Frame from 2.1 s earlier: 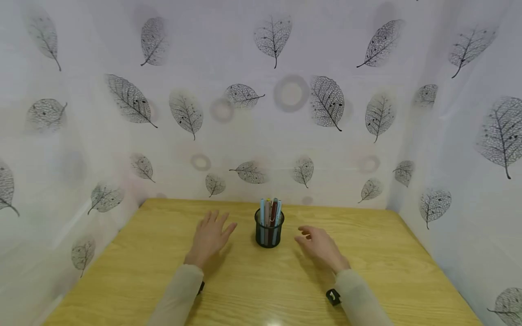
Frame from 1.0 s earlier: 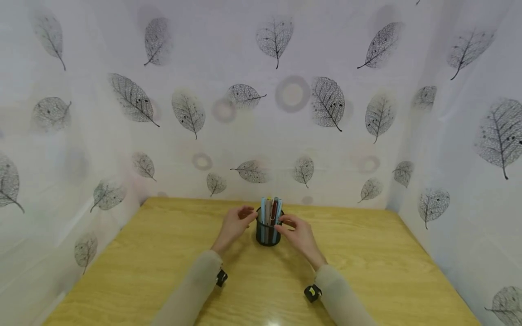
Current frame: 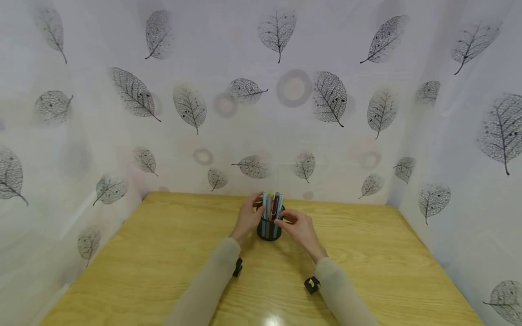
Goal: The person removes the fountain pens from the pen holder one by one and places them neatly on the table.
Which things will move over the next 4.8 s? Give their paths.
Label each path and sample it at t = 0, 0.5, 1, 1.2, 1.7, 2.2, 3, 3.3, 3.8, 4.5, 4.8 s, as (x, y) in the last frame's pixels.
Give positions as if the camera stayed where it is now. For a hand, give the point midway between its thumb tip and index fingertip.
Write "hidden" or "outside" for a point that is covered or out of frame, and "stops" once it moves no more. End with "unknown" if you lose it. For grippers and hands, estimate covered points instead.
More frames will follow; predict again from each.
light blue fountain pen: (264, 213) (264, 213) (263, 213) (263, 214) (264, 213) (263, 214) (263, 210) (260, 207) (261, 204) (256, 200) (253, 197)
left hand: (263, 199) (264, 199) (263, 199) (264, 199) (264, 199) (263, 200) (261, 195) (258, 190) (257, 188) (251, 183) (245, 181)

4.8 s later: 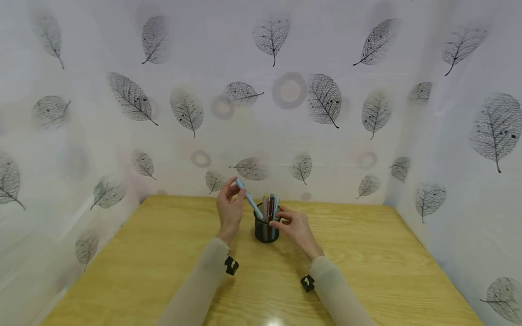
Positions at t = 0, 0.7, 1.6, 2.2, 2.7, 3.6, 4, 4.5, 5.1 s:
light blue fountain pen: (250, 198) (244, 221) (235, 236) stops
left hand: (242, 183) (246, 201) (241, 218) (238, 220) (239, 220) (239, 220) (239, 216) (246, 207) (254, 200)

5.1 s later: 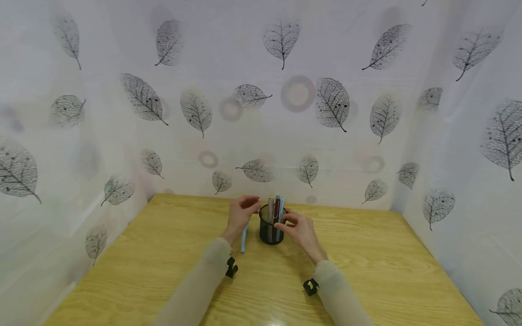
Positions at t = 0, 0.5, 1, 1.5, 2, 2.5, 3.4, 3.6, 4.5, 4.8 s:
dusty pink fountain pen: (271, 217) (271, 217) (271, 218) (271, 217) (269, 214) (265, 209) (253, 197) (253, 206) (236, 228) (237, 231)
left hand: (260, 201) (270, 201) (272, 203) (273, 205) (271, 203) (263, 193) (249, 181) (250, 187) (237, 212) (238, 217)

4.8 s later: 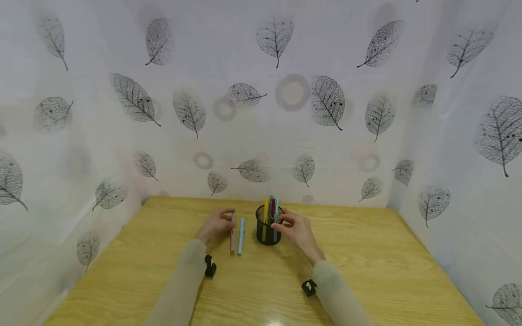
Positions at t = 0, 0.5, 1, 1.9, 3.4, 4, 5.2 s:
left hand: (234, 218) (235, 222) (236, 220) (234, 224) (234, 219) (247, 208) (269, 203)

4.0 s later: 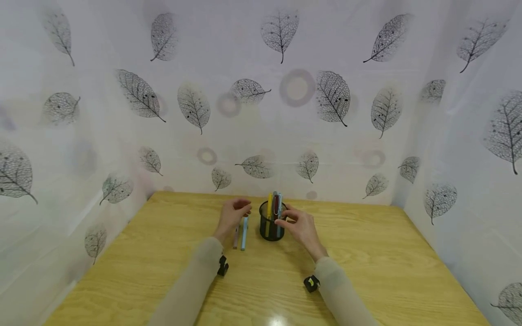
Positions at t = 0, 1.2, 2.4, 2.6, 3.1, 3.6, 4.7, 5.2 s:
dark red fountain pen: (276, 214) (276, 214) (274, 215) (273, 215) (272, 215) (272, 215) (271, 212) (267, 207)
left hand: (250, 204) (273, 199) (275, 200) (274, 201) (273, 203) (273, 203) (268, 197) (262, 191)

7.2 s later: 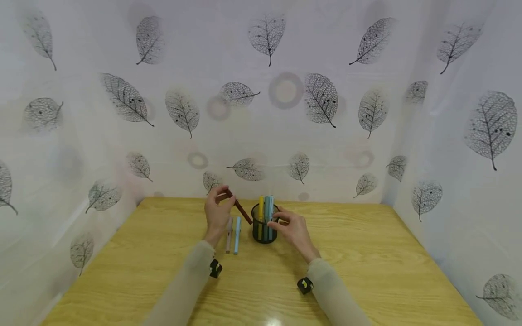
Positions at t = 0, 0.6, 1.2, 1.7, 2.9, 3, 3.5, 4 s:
dark red fountain pen: (240, 207) (235, 218) (226, 223) (222, 232) stops
left hand: (231, 192) (232, 202) (226, 208) (225, 215) (224, 223) (224, 223) (223, 223) (220, 218)

